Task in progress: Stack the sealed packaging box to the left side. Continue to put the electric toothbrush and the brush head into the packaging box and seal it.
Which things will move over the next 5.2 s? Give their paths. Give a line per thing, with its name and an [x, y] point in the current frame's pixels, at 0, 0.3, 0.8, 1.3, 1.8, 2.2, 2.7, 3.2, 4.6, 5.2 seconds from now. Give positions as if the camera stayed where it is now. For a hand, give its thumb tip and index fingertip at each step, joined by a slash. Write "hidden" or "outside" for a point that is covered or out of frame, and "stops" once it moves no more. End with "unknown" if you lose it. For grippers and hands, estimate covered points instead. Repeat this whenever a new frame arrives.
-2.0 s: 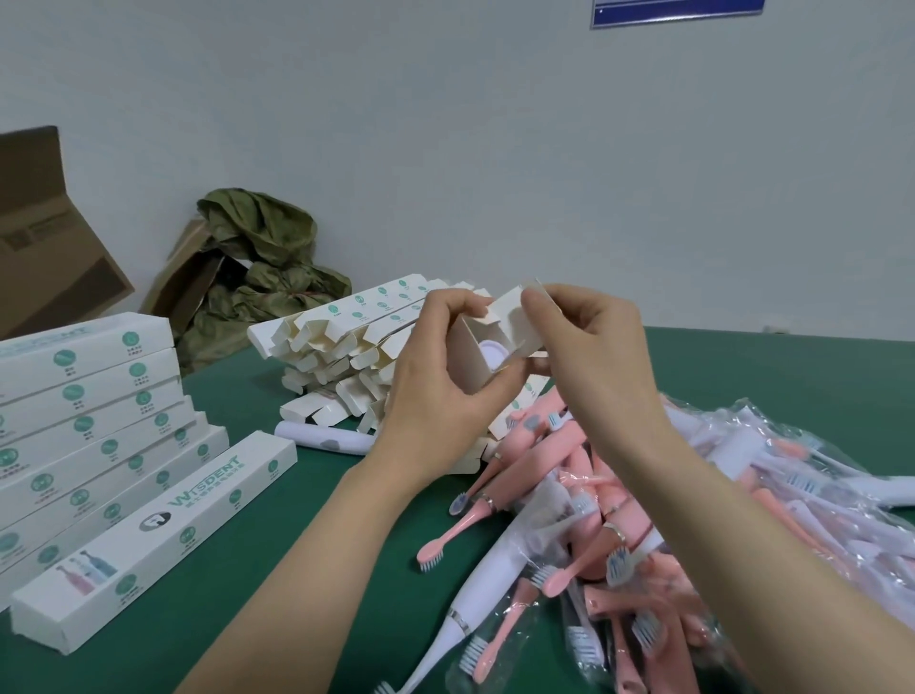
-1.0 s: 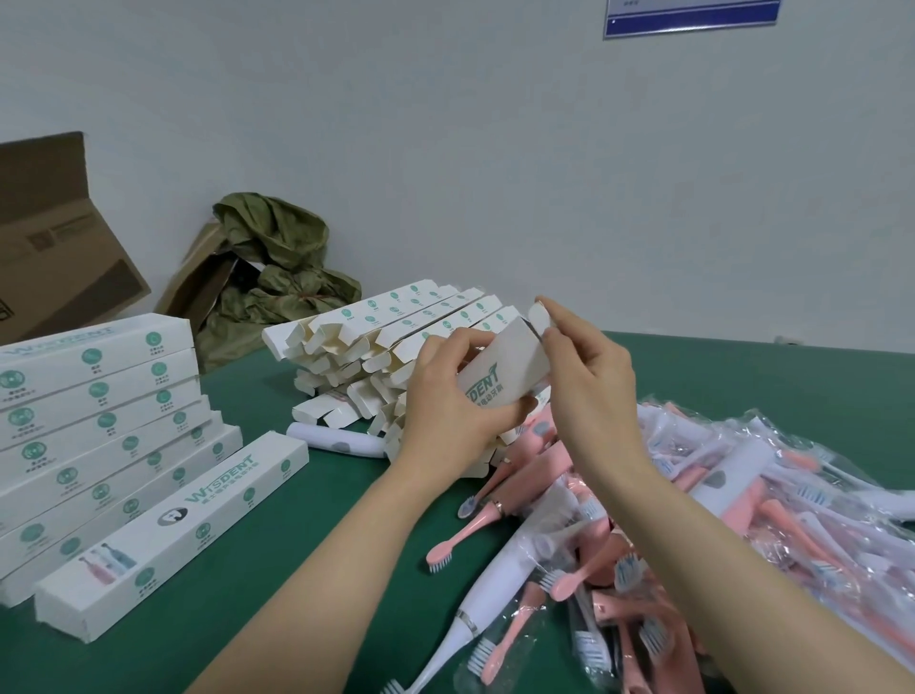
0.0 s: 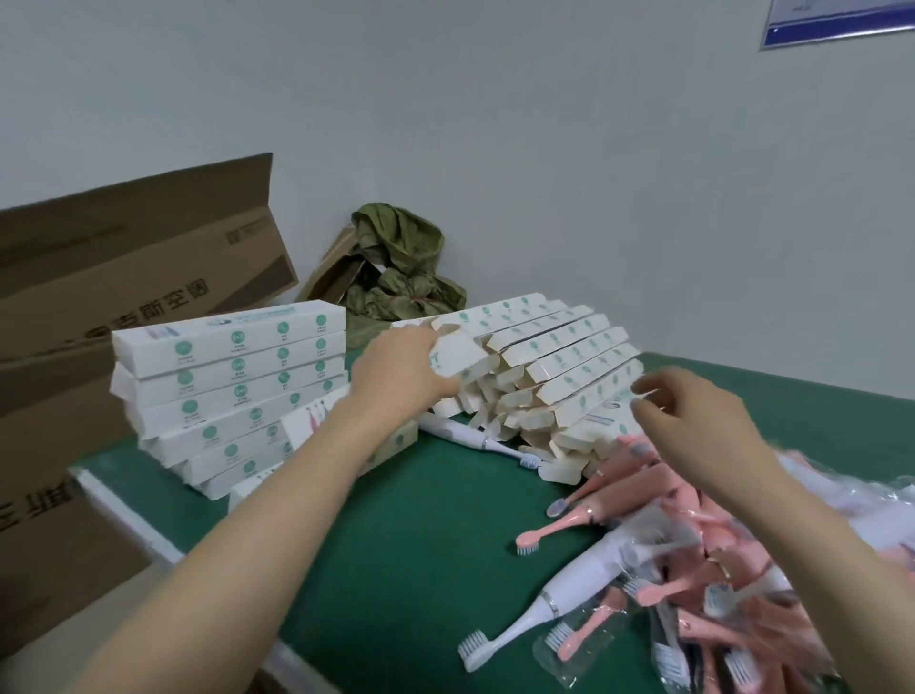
white toothbrush box: [383, 393] [317, 438] stops
white toothbrush box: [586, 373] [586, 373] [586, 373] [602, 379] [601, 322] [599, 317] [587, 288] [662, 326] [561, 350] [576, 304]
left hand: [461, 375]/[437, 363] [389, 419]/[363, 414] [538, 385]/[525, 353] [566, 406]/[570, 375] [608, 239]/[585, 223] [557, 278]/[531, 260] [622, 288]/[595, 234] [704, 351]/[691, 288] [636, 361]/[630, 292] [536, 257]/[510, 233]
right hand: [639, 394]/[625, 385] [611, 446]/[616, 459] [640, 424]/[632, 434] [673, 413]/[664, 425] [605, 402]/[631, 324] [713, 386]/[683, 355] [639, 372]/[636, 334] [704, 286]/[671, 259] [628, 340]/[662, 271] [647, 354]/[639, 388]

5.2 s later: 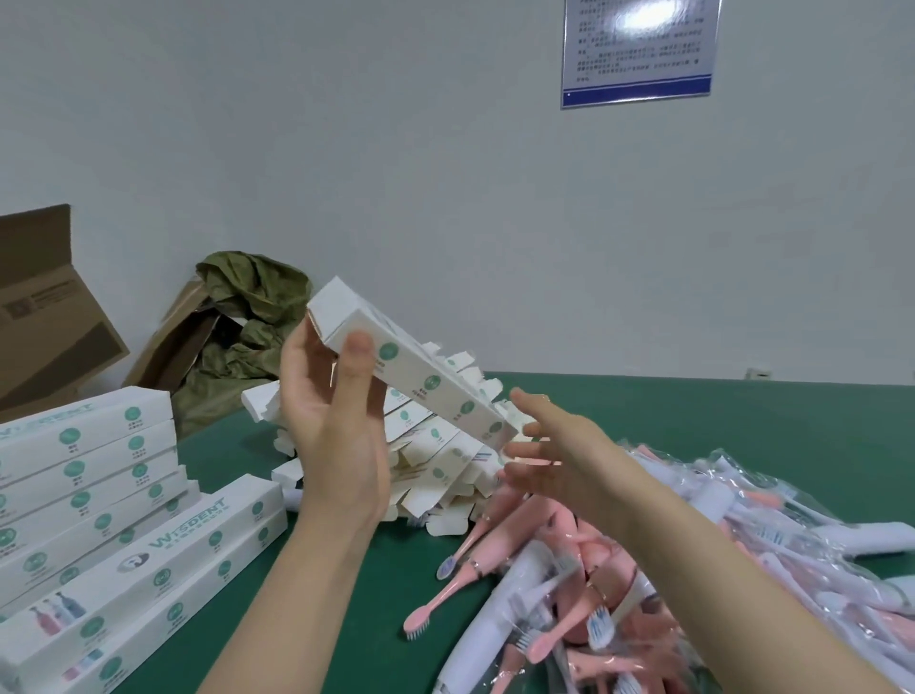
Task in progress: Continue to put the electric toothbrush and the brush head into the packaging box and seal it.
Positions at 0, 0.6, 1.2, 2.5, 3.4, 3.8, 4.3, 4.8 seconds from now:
white toothbrush box: [415, 368] [454, 428] [427, 467] [388, 495] [381, 519] [383, 500] [389, 504] [403, 503]
left hand: [361, 328]/[342, 297] [495, 409]/[447, 337] [473, 383]/[507, 408] [471, 440]/[470, 400] [484, 449]/[469, 418] [474, 430]/[453, 391] [484, 444]/[464, 401] [496, 467]/[479, 405]
right hand: [503, 393]/[504, 425] [530, 383]/[533, 386] [503, 381]/[485, 397] [545, 466]/[561, 472] [517, 375]/[510, 387] [497, 336]/[495, 352] [544, 553]/[558, 553] [523, 406]/[533, 415]

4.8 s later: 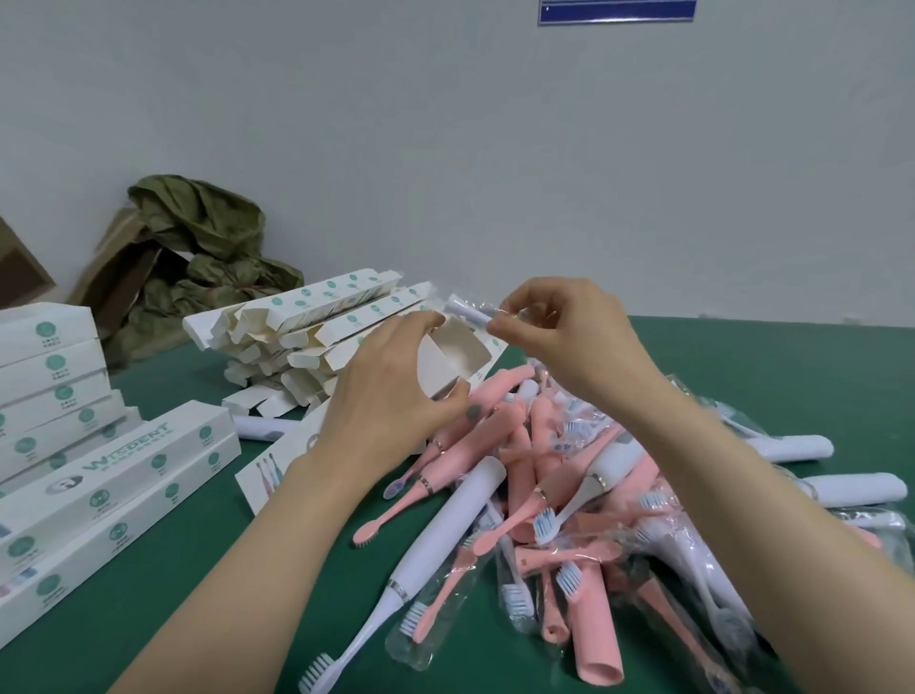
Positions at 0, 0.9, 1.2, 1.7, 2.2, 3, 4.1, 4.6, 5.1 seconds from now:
white toothbrush box: [360, 418] [370, 412] [361, 414] [370, 417] [370, 419] [373, 404] [390, 390] [376, 392] [399, 397]
wrapped white brush head: [483, 315] [458, 338] hidden hidden hidden hidden hidden hidden hidden
wrapped white brush head: hidden hidden hidden hidden [555, 329] [474, 325] hidden hidden hidden
left hand: [455, 382]/[439, 321] [474, 383]/[442, 294] [469, 380]/[432, 291] [470, 385]/[441, 304] [480, 391]/[447, 306] [483, 372]/[441, 289] [510, 383]/[436, 263] [449, 342]/[433, 317] [484, 394]/[451, 341]
right hand: [483, 318]/[493, 327] [473, 334]/[456, 289] [468, 343]/[437, 351] [573, 420]/[564, 394] [548, 303]/[555, 324] [499, 312]/[482, 313] [497, 315]/[494, 345] [460, 299]/[418, 298] [494, 330]/[462, 335]

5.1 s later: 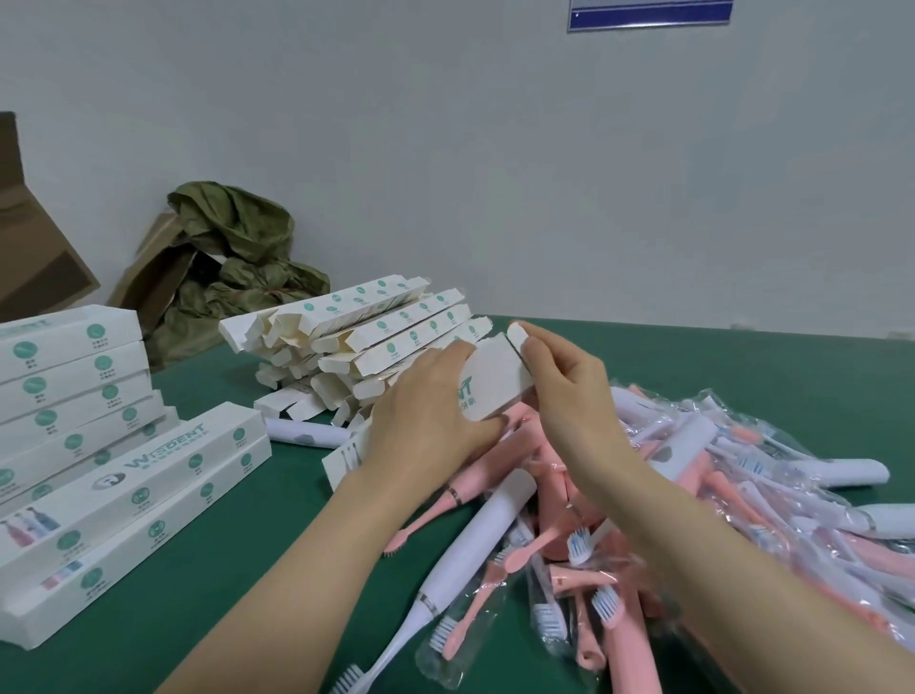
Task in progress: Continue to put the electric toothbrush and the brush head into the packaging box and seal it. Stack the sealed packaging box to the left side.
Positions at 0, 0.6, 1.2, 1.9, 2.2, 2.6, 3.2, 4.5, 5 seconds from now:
white toothbrush box: [429, 411] [425, 411] [450, 423] [81, 470] [91, 469] stops
white toothbrush box: hidden hidden [441, 377] [441, 377] [441, 377] [456, 375] [512, 320] [519, 286] [471, 317]
left hand: [512, 408]/[479, 353] [511, 399]/[485, 346] [538, 420]/[489, 358] [214, 448]/[172, 406] [391, 398]/[368, 361] [432, 408]/[425, 376] [459, 332]/[453, 301] [532, 329]/[522, 272] [516, 359]/[480, 284]
right hand: [524, 344]/[491, 347] [516, 330]/[481, 320] [554, 343]/[519, 361] [532, 397]/[523, 413] [528, 419]/[524, 438] [536, 416]/[536, 433] [551, 369]/[552, 301] [522, 304]/[506, 243] [518, 314]/[508, 265]

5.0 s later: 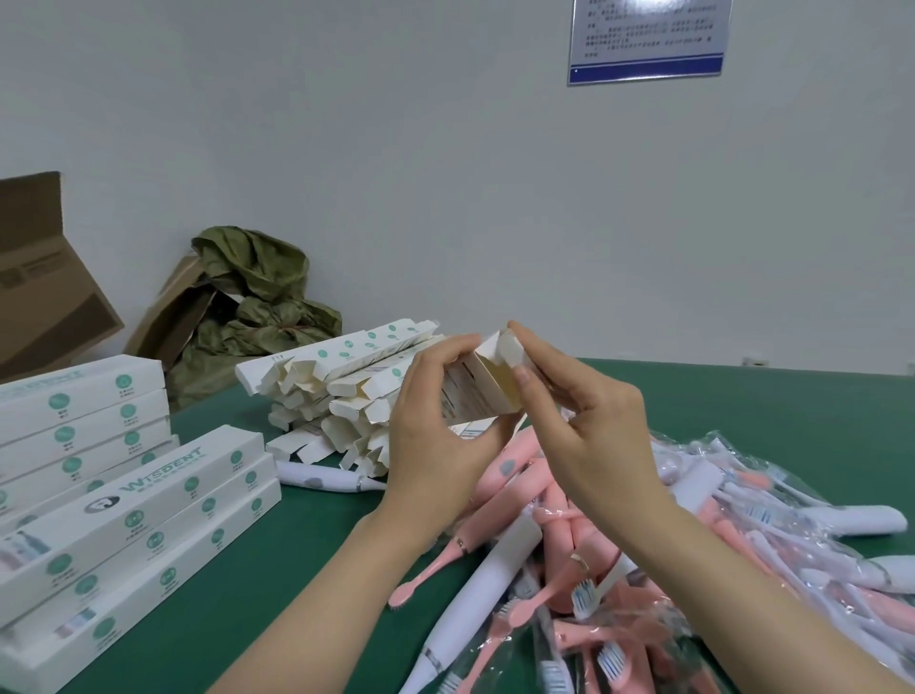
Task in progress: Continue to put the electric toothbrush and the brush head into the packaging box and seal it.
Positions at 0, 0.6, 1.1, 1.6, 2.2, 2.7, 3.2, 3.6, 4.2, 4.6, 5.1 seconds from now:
white toothbrush box: [469, 384] [461, 397] [434, 397] [420, 364] [448, 406] [442, 438] [426, 434] [354, 465] [358, 479] [356, 476] [349, 492]
pink electric toothbrush: [483, 524] [483, 524] [483, 524] [483, 524] [483, 524] [483, 524] [483, 524] [483, 524] [482, 530] [501, 487] [546, 374]
left hand: [519, 408]/[483, 338] [514, 407]/[484, 345] [484, 401]/[453, 338] [311, 309]/[293, 315] [502, 418]/[465, 343] [477, 371]/[489, 398] [501, 427]/[481, 375] [455, 405]/[446, 367] [462, 422]/[455, 385] [459, 424]/[448, 383] [453, 439]/[441, 391]
right hand: [518, 366]/[509, 320] [521, 375]/[508, 329] [480, 395]/[467, 327] [524, 386]/[509, 414] [546, 332]/[525, 362] [517, 363]/[520, 376] [530, 341]/[504, 372] [489, 476]/[533, 474] [489, 467]/[519, 490] [535, 422]/[537, 438] [598, 332]/[596, 341]

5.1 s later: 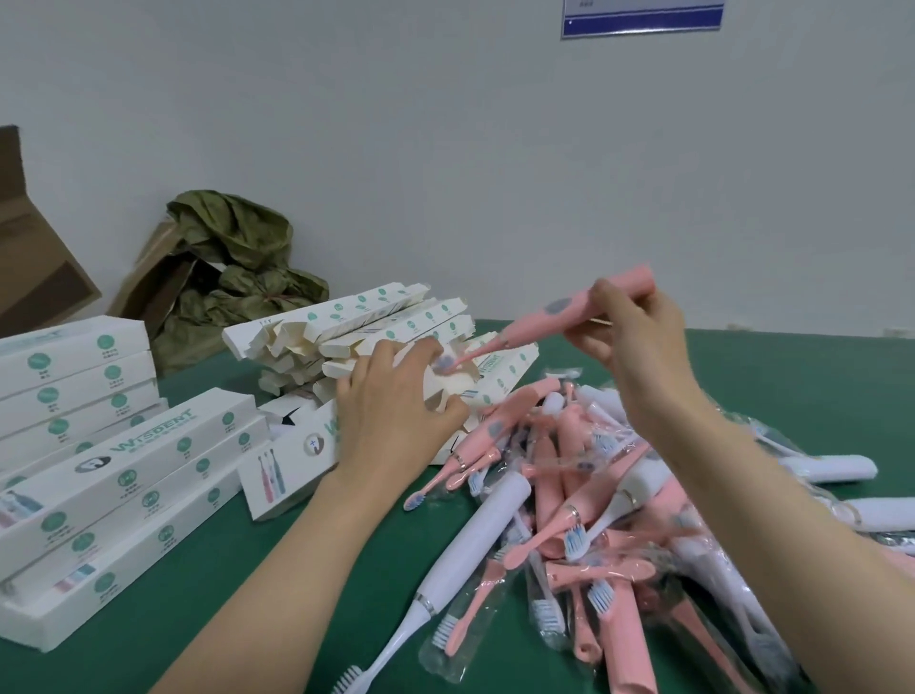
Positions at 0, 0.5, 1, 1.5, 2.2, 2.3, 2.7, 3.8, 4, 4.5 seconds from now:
white toothbrush box: [350, 436] [375, 409] [399, 402] [405, 415] [413, 418] [411, 416] [397, 398] [395, 388] [399, 396] [411, 388]
pink electric toothbrush: [546, 321] [479, 343] [467, 376] [486, 390] hidden hidden hidden [447, 364] [453, 364] [469, 365]
wrapped pink brush head: hidden hidden hidden [512, 351] [500, 368] [492, 357] hidden hidden hidden hidden
wrapped pink brush head: hidden hidden hidden hidden hidden hidden hidden [561, 270] [461, 328] [496, 315]
left hand: [449, 394]/[437, 348] [461, 370]/[439, 314] [475, 378]/[453, 320] [496, 401]/[479, 345] [515, 413]/[499, 344] [502, 401]/[480, 330] [471, 382]/[447, 310] [474, 369]/[429, 302] [479, 373]/[445, 306] [490, 379]/[446, 305]
right hand: [595, 286]/[593, 294] [479, 320]/[517, 286] [555, 445]/[551, 429] [514, 347]/[529, 371] [498, 356]/[494, 356] [485, 347]/[477, 343] [452, 338]/[440, 342] [588, 245]/[578, 261] [494, 305]/[479, 318] [532, 307]/[518, 305]

